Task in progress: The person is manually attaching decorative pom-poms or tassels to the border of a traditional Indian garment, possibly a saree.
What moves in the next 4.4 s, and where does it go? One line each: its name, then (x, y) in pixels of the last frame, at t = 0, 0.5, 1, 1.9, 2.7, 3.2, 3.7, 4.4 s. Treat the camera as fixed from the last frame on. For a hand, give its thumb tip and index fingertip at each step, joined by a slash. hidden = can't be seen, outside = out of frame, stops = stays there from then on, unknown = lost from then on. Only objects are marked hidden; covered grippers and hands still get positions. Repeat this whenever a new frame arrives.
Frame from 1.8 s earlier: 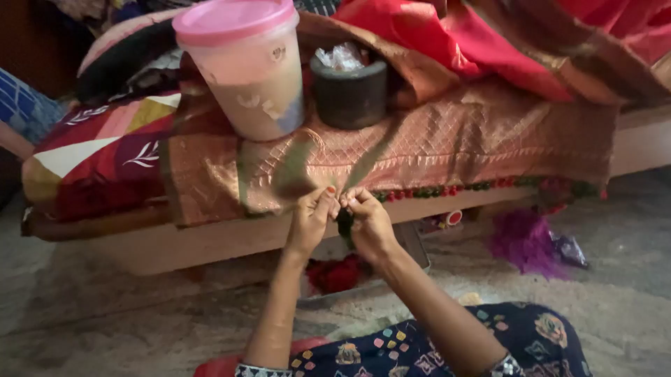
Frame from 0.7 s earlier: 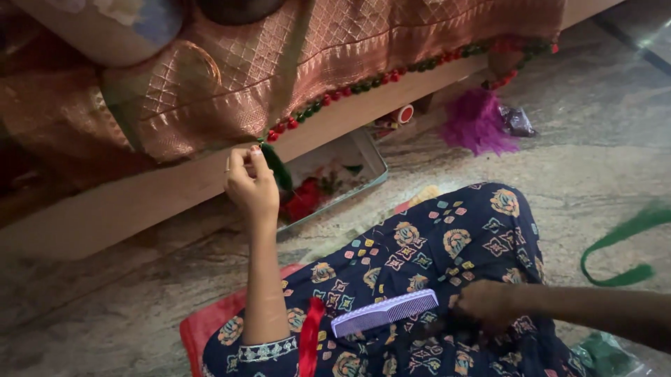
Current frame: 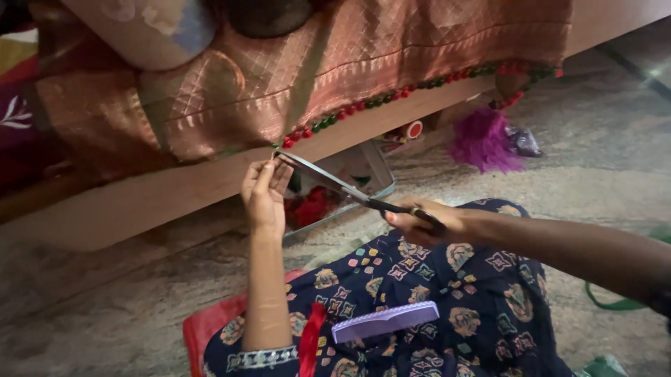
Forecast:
black-handled metal scissors: (363, 198) (361, 193) (389, 198) (368, 154) (362, 161) (372, 177) hidden hidden
dark green thread bundle: (279, 162) (280, 167) (288, 162) (293, 190) (295, 193) (294, 200) (297, 197) (360, 238)
left hand: (269, 164)/(269, 164) (272, 168)/(272, 172) (275, 154)/(278, 162) (287, 173)/(300, 171) (288, 174)/(301, 172) (283, 175)/(297, 175) (285, 178)/(297, 175) (283, 188)/(283, 181)
right hand: (386, 216)/(402, 228) (380, 214)/(399, 220) (413, 220)/(433, 228) (404, 188)/(421, 160) (401, 192)/(409, 164) (403, 208)/(411, 191) (481, 355)/(458, 338) (379, 245)/(374, 242)

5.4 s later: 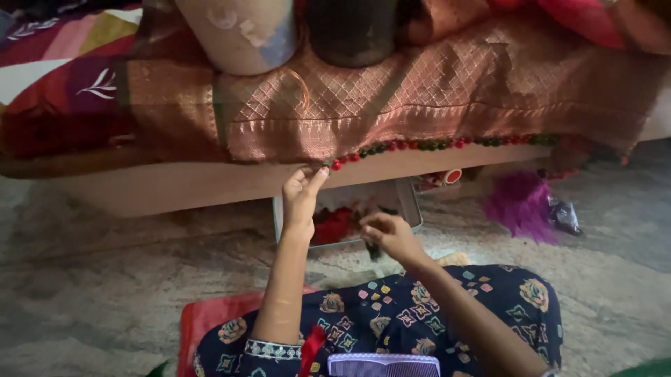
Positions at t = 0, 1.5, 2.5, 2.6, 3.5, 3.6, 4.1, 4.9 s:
dark green thread bundle: (372, 245) (336, 198) (361, 193) (359, 193) (405, 178) (420, 179) (425, 182) (339, 202)
left hand: (324, 171)/(324, 169) (317, 165)/(322, 166) (342, 167)/(339, 173) (343, 168)/(338, 174) (325, 163)/(352, 157) (315, 166)/(353, 154) (315, 166)/(323, 161) (321, 166)/(324, 171)
right hand: (365, 229)/(361, 223) (339, 167)/(336, 169) (379, 153)/(376, 152) (367, 163)/(369, 163) (444, 146)/(442, 149) (459, 144)/(458, 147) (439, 159)/(449, 155) (336, 180)/(334, 181)

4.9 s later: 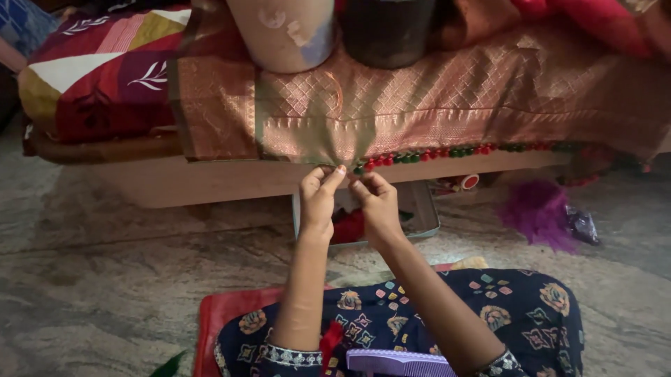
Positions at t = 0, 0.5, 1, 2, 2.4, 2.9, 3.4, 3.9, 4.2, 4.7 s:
left hand: (340, 168)/(343, 172) (341, 167)/(345, 171) (341, 168)/(347, 170) (342, 164)/(350, 168) (343, 166)/(342, 169) (338, 157)/(351, 160) (349, 186)/(356, 175) (353, 181)/(363, 174) (350, 178)/(359, 175) (352, 175)/(363, 176)
right hand: (354, 182)/(352, 183) (354, 182)/(353, 182) (352, 179)/(348, 179) (356, 182)/(351, 180) (358, 177)/(370, 162) (345, 179)/(344, 176) (350, 177)/(353, 174) (364, 156)/(361, 151) (359, 152)/(358, 148) (366, 145)/(363, 142)

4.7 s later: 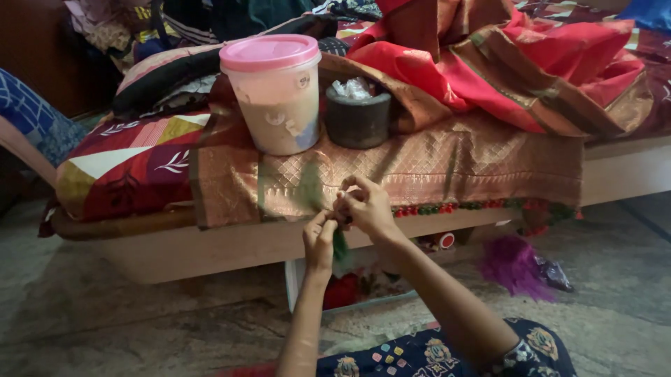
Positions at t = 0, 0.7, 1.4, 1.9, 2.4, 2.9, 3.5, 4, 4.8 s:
dark green thread bundle: (340, 247) (340, 214) (336, 209) (330, 244) (332, 242) (333, 238) (328, 239) (332, 242) (334, 250)
left hand: (334, 220)/(344, 220) (330, 222)/(346, 219) (335, 224)/(330, 210) (327, 227)/(321, 231) (332, 239)/(325, 244) (324, 237)/(330, 237) (332, 246)/(326, 240) (324, 233)/(329, 240) (326, 234)/(333, 237)
right hand: (344, 193)/(342, 191) (351, 155)/(350, 154) (355, 161)/(351, 157) (342, 300)/(327, 295) (337, 227)/(333, 234) (331, 243)/(326, 247) (334, 231)/(332, 238) (330, 240)/(324, 248) (339, 270)/(349, 253)

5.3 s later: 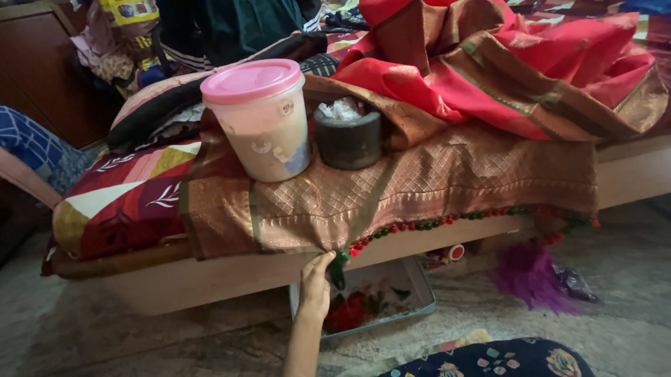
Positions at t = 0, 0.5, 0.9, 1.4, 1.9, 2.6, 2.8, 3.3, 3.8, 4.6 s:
purple plastic comb: hidden hidden (388, 267) (379, 251) (401, 292) (394, 279) (403, 313) hidden hidden hidden
dark green thread bundle: (337, 272) (338, 270) (332, 264) (333, 274) (333, 265) (335, 266) (335, 264) (335, 274) (338, 259) (340, 259)
left hand: (329, 254)/(339, 254) (330, 252)/(339, 254) (328, 248)/(335, 250) (326, 249)/(333, 250) (325, 247)/(330, 249) (330, 249)/(336, 255) (331, 249)/(338, 258) (338, 265)/(343, 267) (329, 255)/(333, 262) (338, 253)/(336, 252)

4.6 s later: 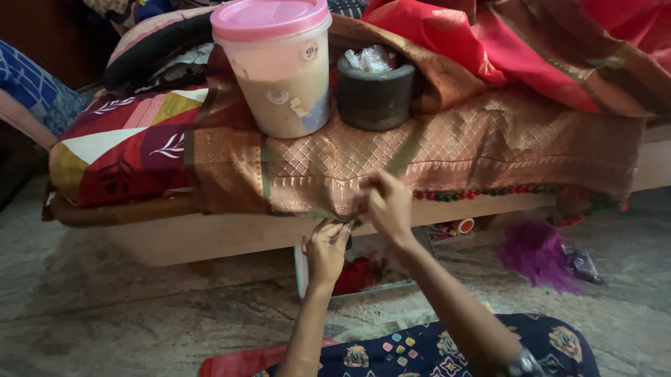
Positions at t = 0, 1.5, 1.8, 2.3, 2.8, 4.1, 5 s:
right hand: (370, 186)/(360, 182) (340, 149)/(338, 146) (342, 143)/(340, 143) (340, 145)/(338, 145) (331, 150)/(334, 149) (347, 155)/(340, 158) unknown

